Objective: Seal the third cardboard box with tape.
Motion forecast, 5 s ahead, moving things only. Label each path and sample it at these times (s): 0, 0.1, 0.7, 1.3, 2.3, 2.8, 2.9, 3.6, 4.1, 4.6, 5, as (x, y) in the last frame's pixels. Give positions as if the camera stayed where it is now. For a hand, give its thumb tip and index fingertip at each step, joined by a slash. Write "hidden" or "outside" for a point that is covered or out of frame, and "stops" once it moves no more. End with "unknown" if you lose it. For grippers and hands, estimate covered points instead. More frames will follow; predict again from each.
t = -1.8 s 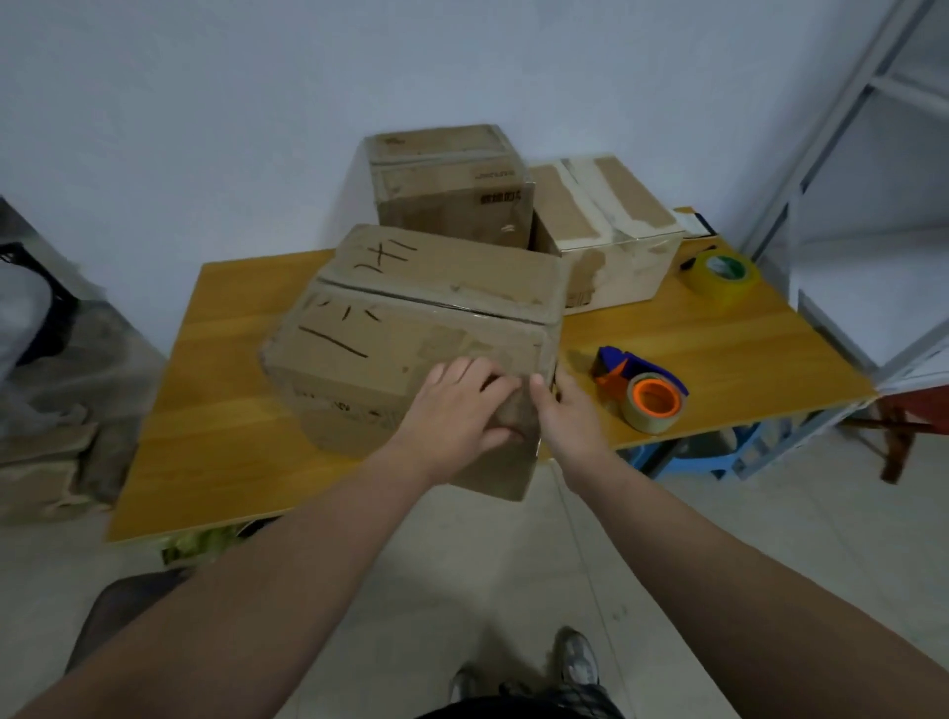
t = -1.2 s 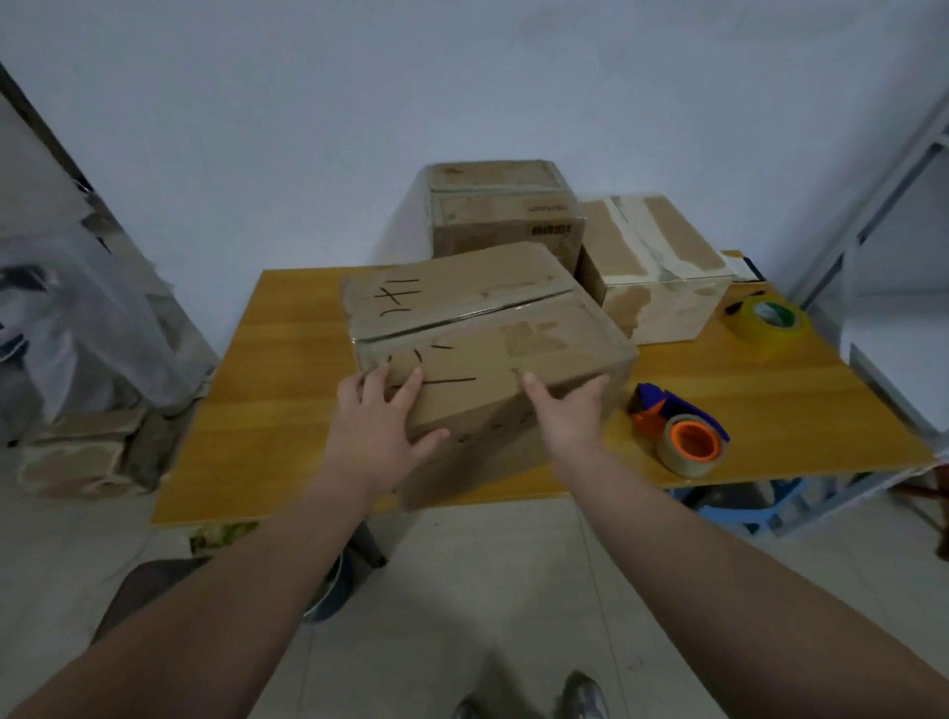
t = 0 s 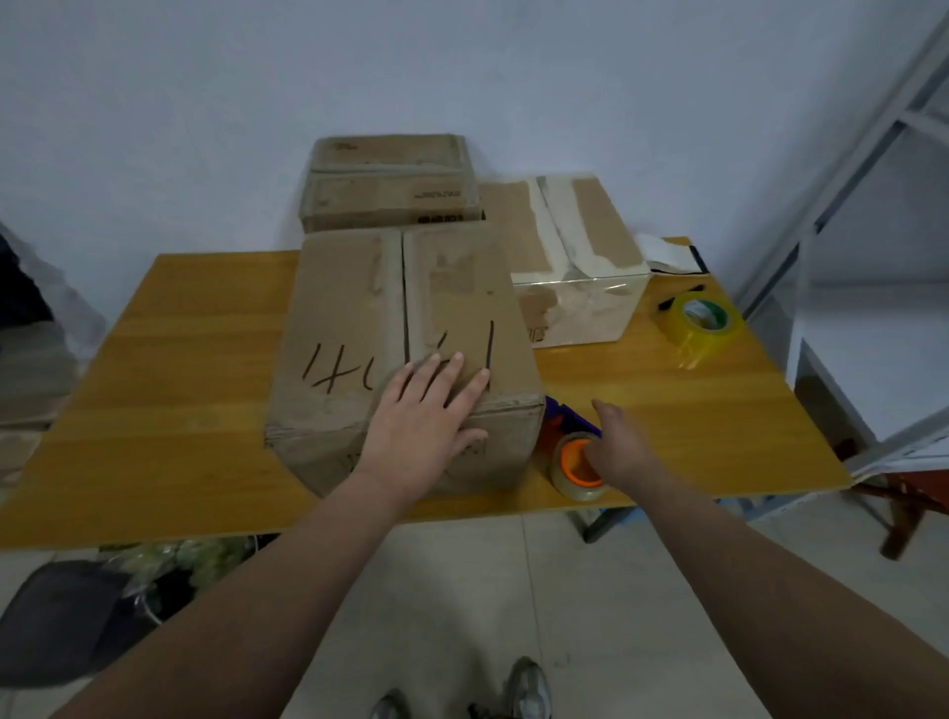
blue and orange tape dispenser: (575, 451) (575, 450) (586, 456) (537, 438) (421, 432) (379, 417) (380, 416) (381, 410) stops
left hand: (487, 424)/(484, 359) (486, 422)/(484, 363) (504, 437)/(505, 390) (482, 358)/(497, 421) (217, 424)/(218, 444) (227, 420)/(212, 457) (230, 417)/(217, 448) (278, 424)/(284, 468) (241, 397)/(264, 389) (295, 458)/(299, 389) (303, 458)/(318, 387)
right hand: (591, 438)/(598, 396) (593, 450)/(598, 397) (598, 460)/(605, 437) (551, 463)/(548, 368) (434, 479)/(401, 373) (381, 437)/(337, 359) (381, 434)/(338, 358) (386, 430)/(349, 360) stops

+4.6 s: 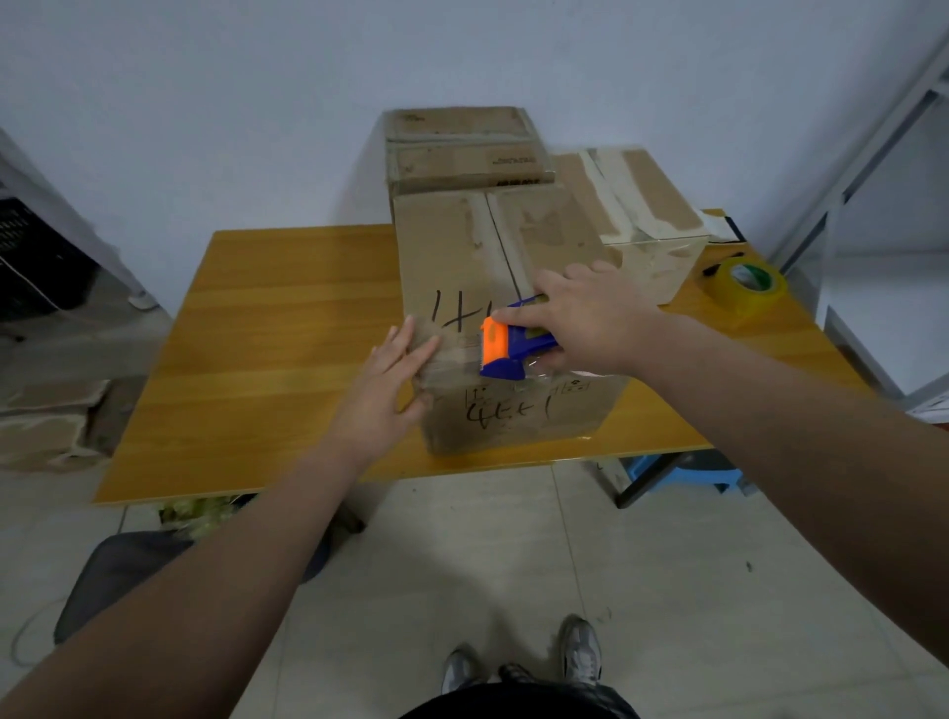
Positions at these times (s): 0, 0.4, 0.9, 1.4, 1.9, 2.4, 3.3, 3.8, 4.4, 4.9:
blue and orange tape dispenser: (519, 342) (520, 343) (523, 342) (651, 312) (648, 325) (728, 307) (779, 323) (715, 358) (671, 377) (695, 385)
left hand: (427, 396)/(435, 330) (433, 396)/(450, 329) (471, 370)/(477, 321) (455, 366)/(457, 322) (574, 359)/(571, 299) (599, 351)/(584, 307) (663, 340)/(642, 293) (666, 342)/(639, 293) (677, 340)/(638, 295) (676, 340)/(637, 295)
right hand: (525, 361)/(487, 298) (524, 359)/(487, 296) (529, 372)/(487, 296) (658, 340)/(612, 277) (649, 344)/(608, 287) (735, 342)/(704, 270) (787, 351)/(756, 287) (704, 365)/(673, 338) (663, 374)/(668, 359) (670, 370)/(670, 309)

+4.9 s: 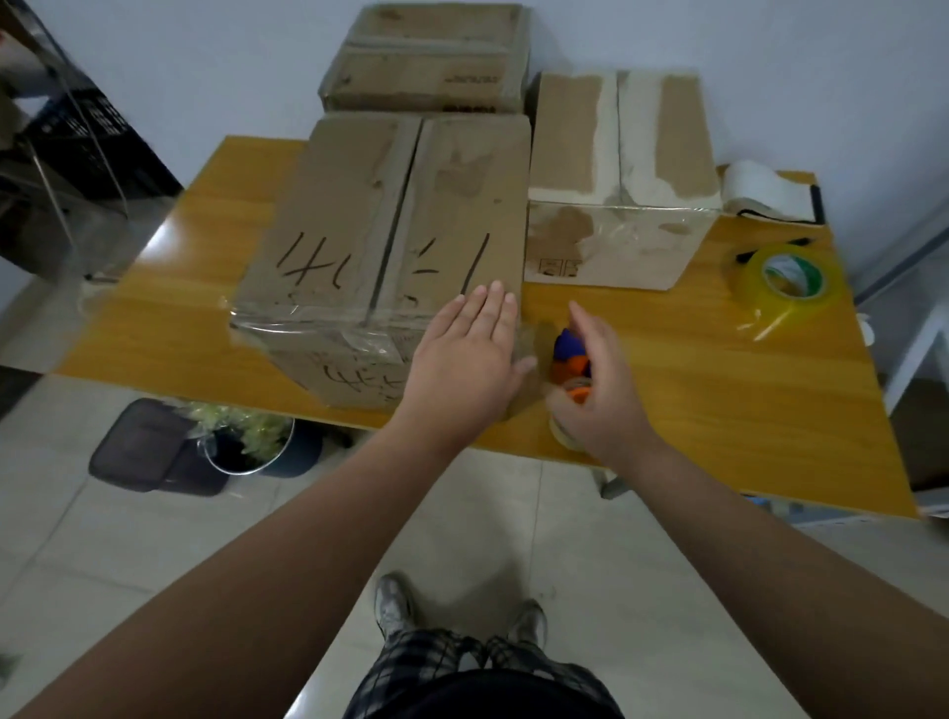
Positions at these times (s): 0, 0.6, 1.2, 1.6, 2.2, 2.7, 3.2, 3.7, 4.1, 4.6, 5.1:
cardboard box with black handwriting: (390, 258) (383, 269) (380, 268) (376, 266) (377, 271) (377, 272) (376, 276) (357, 278) (357, 268) (362, 263) (365, 261)
left hand: (535, 343)/(510, 276) (485, 362)/(493, 288) (471, 362)/(477, 291) (473, 362)/(482, 288) (471, 372)/(485, 293) (470, 372)/(482, 294) (375, 380)/(385, 308) (240, 352)/(265, 310) (276, 316)/(309, 276) (277, 359)/(292, 290) (403, 309)/(423, 258)
right hand: (535, 378)/(569, 301) (552, 364)/(556, 329) (494, 391)/(524, 326) (528, 367)/(520, 354) (497, 354)/(509, 309) (498, 338)/(501, 305) (492, 398)/(487, 308) (442, 382)/(484, 299) (307, 285)/(331, 241) (292, 351)/(327, 280) (423, 311)/(441, 261)

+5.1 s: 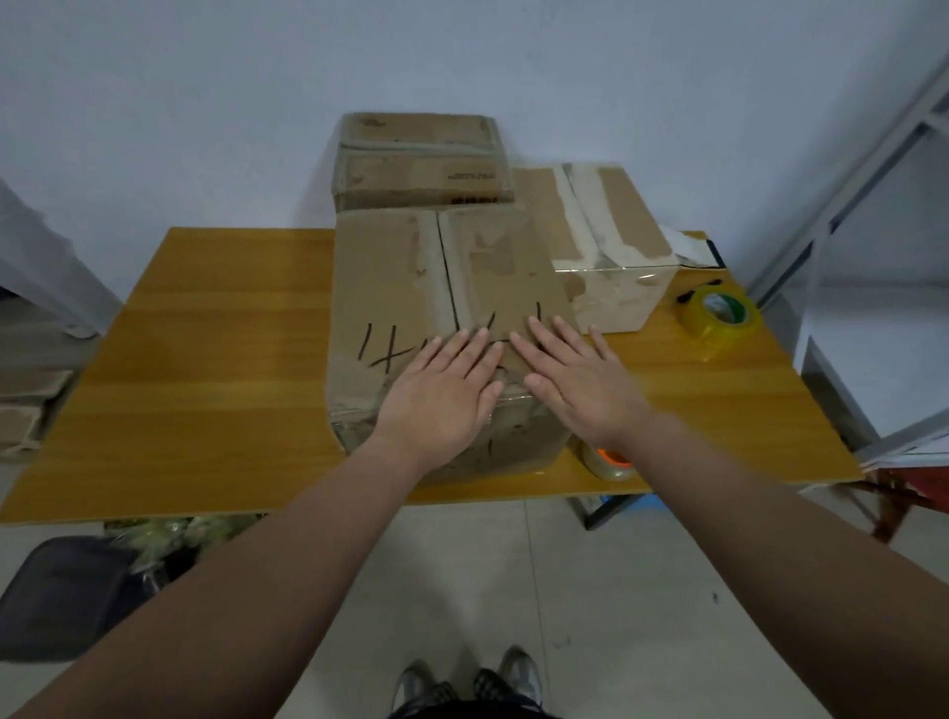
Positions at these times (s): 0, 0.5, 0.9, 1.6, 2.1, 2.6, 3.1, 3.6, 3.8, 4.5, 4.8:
cardboard box with black handwriting: (451, 338) (455, 336) (455, 331) (449, 345) (433, 344) (264, 369) (104, 328) (178, 243) (180, 225) (152, 213) (149, 201)
left hand: (503, 376)/(501, 329) (511, 396)/(491, 335) (550, 390)/(512, 332) (403, 414)/(396, 356) (336, 409)/(380, 357) (361, 492)/(382, 428) (247, 393)/(248, 336) (300, 298)/(296, 260) (297, 291)/(289, 256) (264, 291)/(260, 268) (285, 185)/(284, 190)
right hand: (525, 375)/(512, 330) (544, 394)/(535, 342) (580, 339)/(586, 312) (606, 348)/(577, 369) (529, 360)/(603, 400) (405, 376)/(459, 354) (294, 336)/(293, 323) (396, 273)/(392, 266) (396, 249)/(392, 251) (323, 211)/(311, 142) (309, 164)/(319, 142)

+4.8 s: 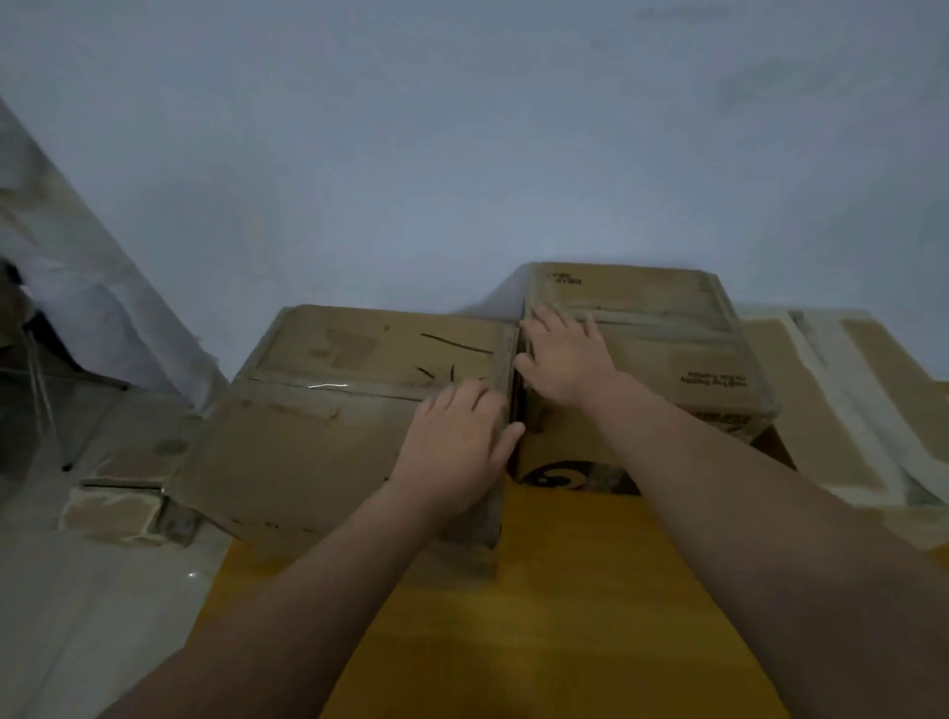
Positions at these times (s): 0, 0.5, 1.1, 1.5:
cardboard box with black handwriting: (356, 433) (323, 414) (353, 407) (375, 372)
left hand: (522, 416)/(505, 404) (486, 365)/(475, 321) (535, 484)/(495, 406) (518, 421)/(510, 368)
right hand: (517, 350)/(522, 314) (534, 353)/(548, 351) (566, 413)/(560, 369) (584, 433)/(575, 380)

